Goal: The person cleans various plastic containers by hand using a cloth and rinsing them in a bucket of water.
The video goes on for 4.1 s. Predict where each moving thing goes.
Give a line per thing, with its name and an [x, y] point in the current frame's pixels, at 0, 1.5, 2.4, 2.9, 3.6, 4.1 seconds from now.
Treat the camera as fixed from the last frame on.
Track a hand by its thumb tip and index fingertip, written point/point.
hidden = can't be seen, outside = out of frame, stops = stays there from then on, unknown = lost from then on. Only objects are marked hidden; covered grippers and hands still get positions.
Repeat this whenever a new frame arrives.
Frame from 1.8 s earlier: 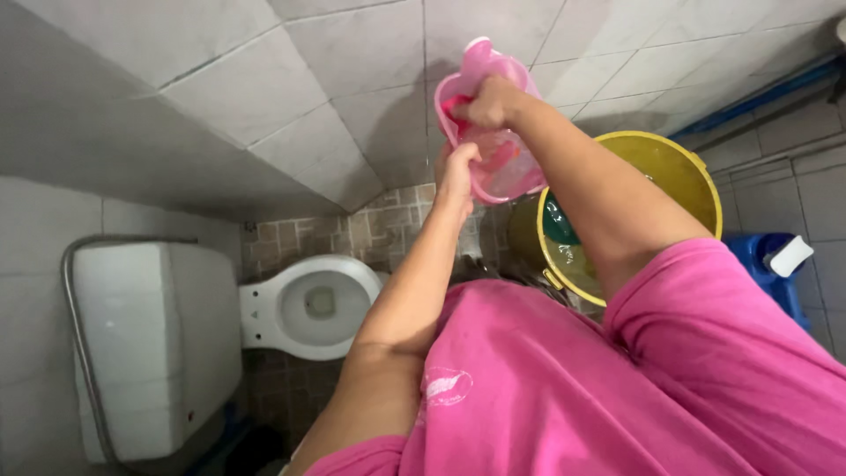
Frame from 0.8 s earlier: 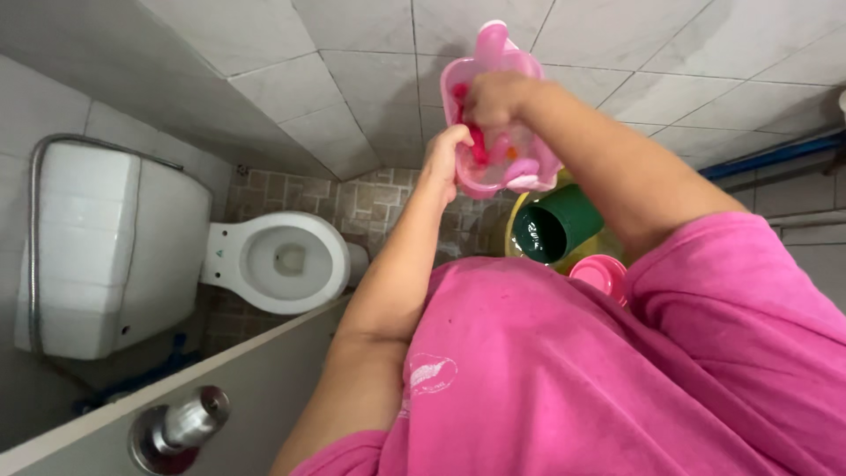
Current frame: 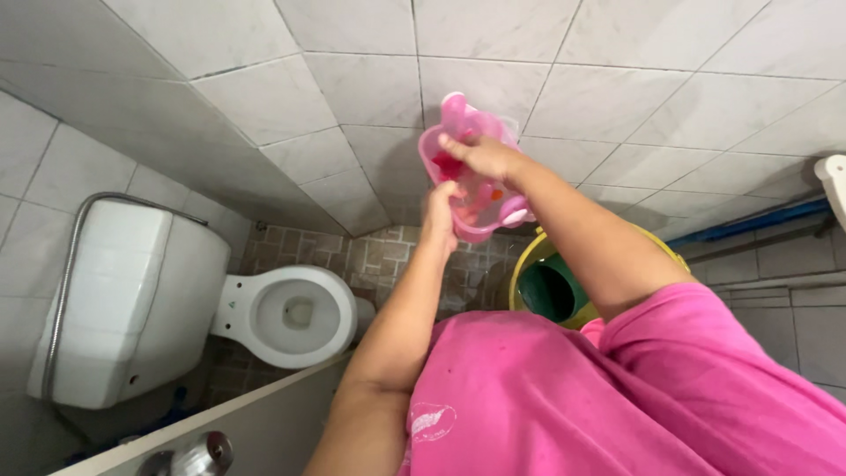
translucent pink plastic caddy: [473, 176] [480, 177] [474, 167] [464, 172] [485, 187] [440, 187]
hot pink cloth: [448, 164] [468, 197] [491, 186] [479, 171] [447, 152] [397, 175]
left hand: [455, 186]/[458, 186] [457, 197]/[459, 185] [451, 187]/[441, 166] [448, 191]/[444, 175] [461, 197]/[467, 197] [413, 198]/[422, 199]
right hand: [443, 138]/[450, 151] [441, 163]/[460, 190] [450, 223]/[454, 226] [484, 177]/[475, 188] [451, 169]/[453, 172] [410, 175]/[398, 175]

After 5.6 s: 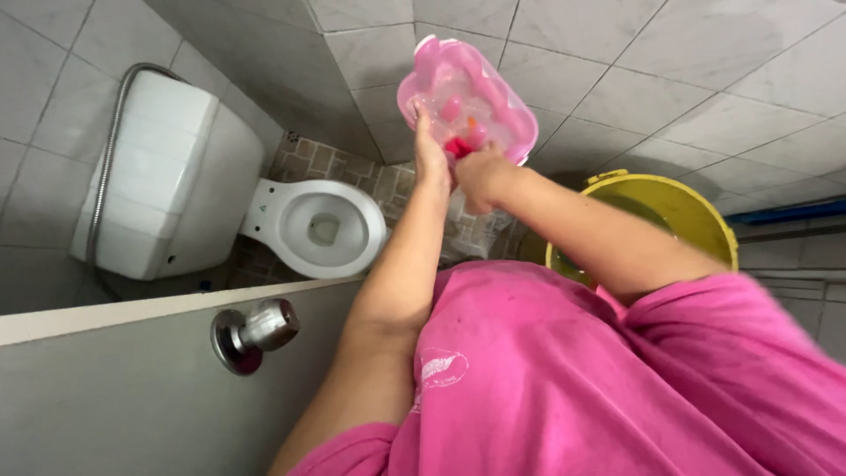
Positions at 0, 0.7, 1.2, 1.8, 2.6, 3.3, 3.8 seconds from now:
translucent pink plastic caddy: [467, 108] [465, 120] [478, 126] [467, 104] [453, 77] [446, 85] [458, 95]
hot pink cloth: [463, 144] [488, 127] [480, 126] [461, 150] [473, 63] [451, 61] [455, 60]
left hand: [414, 104]/[440, 103] [451, 147]/[441, 133] [465, 158]/[457, 137] [441, 143]/[442, 124] [385, 91]/[414, 83] [409, 73]/[416, 81] [425, 72]/[429, 90]
right hand: [484, 201]/[477, 186] [499, 122]/[500, 111] [453, 129]/[462, 140] [469, 188]/[464, 155] [533, 45]/[499, 30] [453, 53]/[477, 34] [486, 28]/[468, 16]

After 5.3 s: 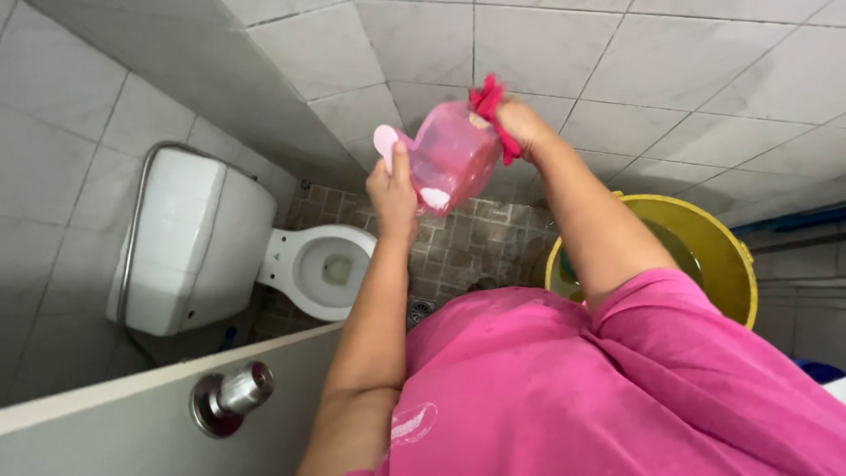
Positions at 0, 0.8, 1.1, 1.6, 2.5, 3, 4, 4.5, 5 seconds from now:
translucent pink plastic caddy: [453, 156] [444, 165] [461, 162] [457, 166] [457, 158] [443, 149] [428, 139] [416, 128] [436, 142]
hot pink cloth: [492, 111] [499, 106] [495, 102] [447, 100] [466, 121] [456, 142] [504, 121] [430, 163] [481, 123]
left hand: [398, 143]/[411, 164] [360, 159]/[370, 145] [390, 137]/[402, 121] [436, 127]/[431, 146] [449, 159]/[452, 162] [426, 152]/[437, 158] [400, 143]/[422, 143] [396, 140]/[416, 135] [410, 140]/[431, 144]
right hand: [482, 102]/[474, 105] [471, 83]/[483, 106] [461, 81]/[487, 104] [444, 108]/[472, 63] [454, 140]/[470, 101] [451, 170]/[468, 117] [471, 122]/[469, 134] [437, 173]/[431, 159] [488, 120]/[475, 122]

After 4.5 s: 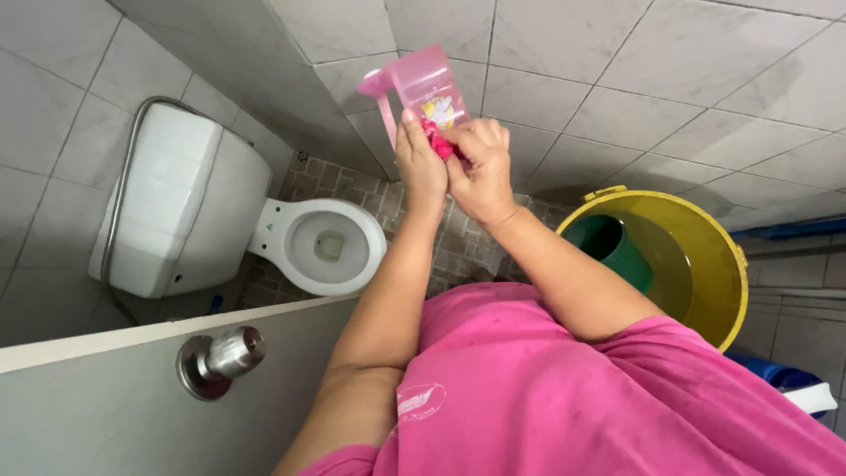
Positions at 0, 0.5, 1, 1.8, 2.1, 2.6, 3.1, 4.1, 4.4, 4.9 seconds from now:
translucent pink plastic caddy: [428, 103] [448, 120] [462, 119] [475, 157] [486, 165] [493, 157] [458, 154] [478, 170] [457, 164] [447, 160]
hot pink cloth: [440, 141] [496, 104] [528, 75] [481, 81] [527, 109] [467, 88] [468, 91] [444, 99] [457, 116] [444, 108]
left hand: [407, 114]/[427, 111] [422, 115]/[442, 122] [422, 96]/[446, 112] [465, 138]/[459, 151] [460, 144]/[461, 161] [466, 111]/[456, 130] [428, 115]/[428, 132] [437, 127]/[444, 138] [402, 115]/[422, 140] [388, 124]/[413, 151]
right hand: [447, 154]/[442, 138] [503, 102]/[489, 103] [522, 88]/[515, 75] [489, 83]/[483, 93] [508, 67]/[488, 61] [467, 81]/[472, 86] [473, 106]/[475, 80] [423, 111]/[452, 111] [449, 119]/[432, 89] [466, 128]/[450, 93]

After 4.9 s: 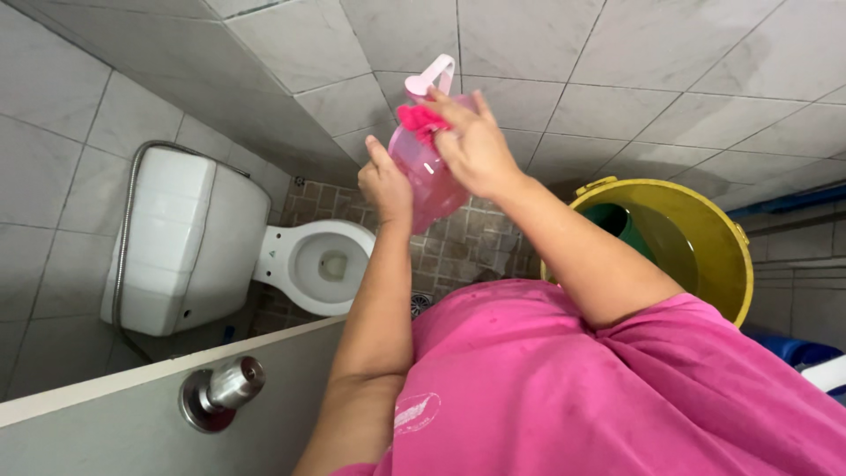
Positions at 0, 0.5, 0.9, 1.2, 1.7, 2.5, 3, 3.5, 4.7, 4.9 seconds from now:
translucent pink plastic caddy: [432, 169] [438, 164] [433, 149] [426, 147] [437, 150] [435, 163] [419, 137] [475, 173] [483, 200] [485, 203]
hot pink cloth: [420, 120] [447, 103] [451, 115] [423, 129] [447, 79] [414, 138] [452, 151] [534, 154] [522, 122] [482, 159]
left hand: [370, 140]/[399, 164] [374, 139]/[400, 167] [364, 135]/[399, 162] [401, 114]/[423, 129] [383, 124]/[423, 146] [398, 121]/[415, 113] [356, 123]/[400, 138] [441, 149]/[452, 177] [462, 168]/[462, 141] [471, 174]/[471, 137]
right hand: [443, 137]/[424, 105] [455, 121]/[436, 86] [469, 126]/[450, 87] [432, 144]/[428, 99] [455, 73]/[440, 54] [410, 124]/[418, 87] [459, 125]/[462, 104] [504, 80]/[465, 109] [534, 46]/[530, 86] [474, 94]/[483, 100]

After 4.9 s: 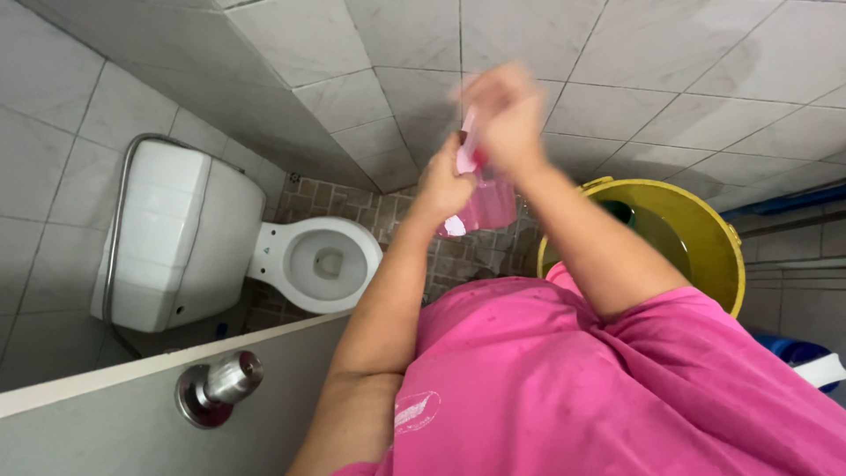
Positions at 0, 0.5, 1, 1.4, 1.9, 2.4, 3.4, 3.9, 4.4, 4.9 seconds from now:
translucent pink plastic caddy: [481, 201] [477, 195] [480, 190] [498, 218] [493, 215] [491, 221] [466, 186] [486, 194] [451, 161] [471, 126]
hot pink cloth: [478, 156] [512, 66] [535, 31] [443, 71] [470, 90] [473, 84] [456, 98] [424, 81] [472, 101] [433, 177]
left hand: [467, 172]/[467, 135] [449, 170]/[463, 153] [376, 89]/[395, 106] [424, 91]/[442, 119] [401, 86]/[415, 120] [417, 86]/[432, 118] [414, 82]/[436, 122] [373, 101]/[405, 134] [344, 73]/[381, 118] [367, 79]/[369, 79]
right hand: [470, 91]/[479, 97] [503, 24]/[503, 59] outside/[534, 16] [433, 78]/[444, 59] [466, 86]/[469, 76] [485, 103]/[468, 78] [460, 81]/[455, 78] [433, 71]/[432, 54] [478, 105]/[462, 93] [467, 190]/[448, 179]

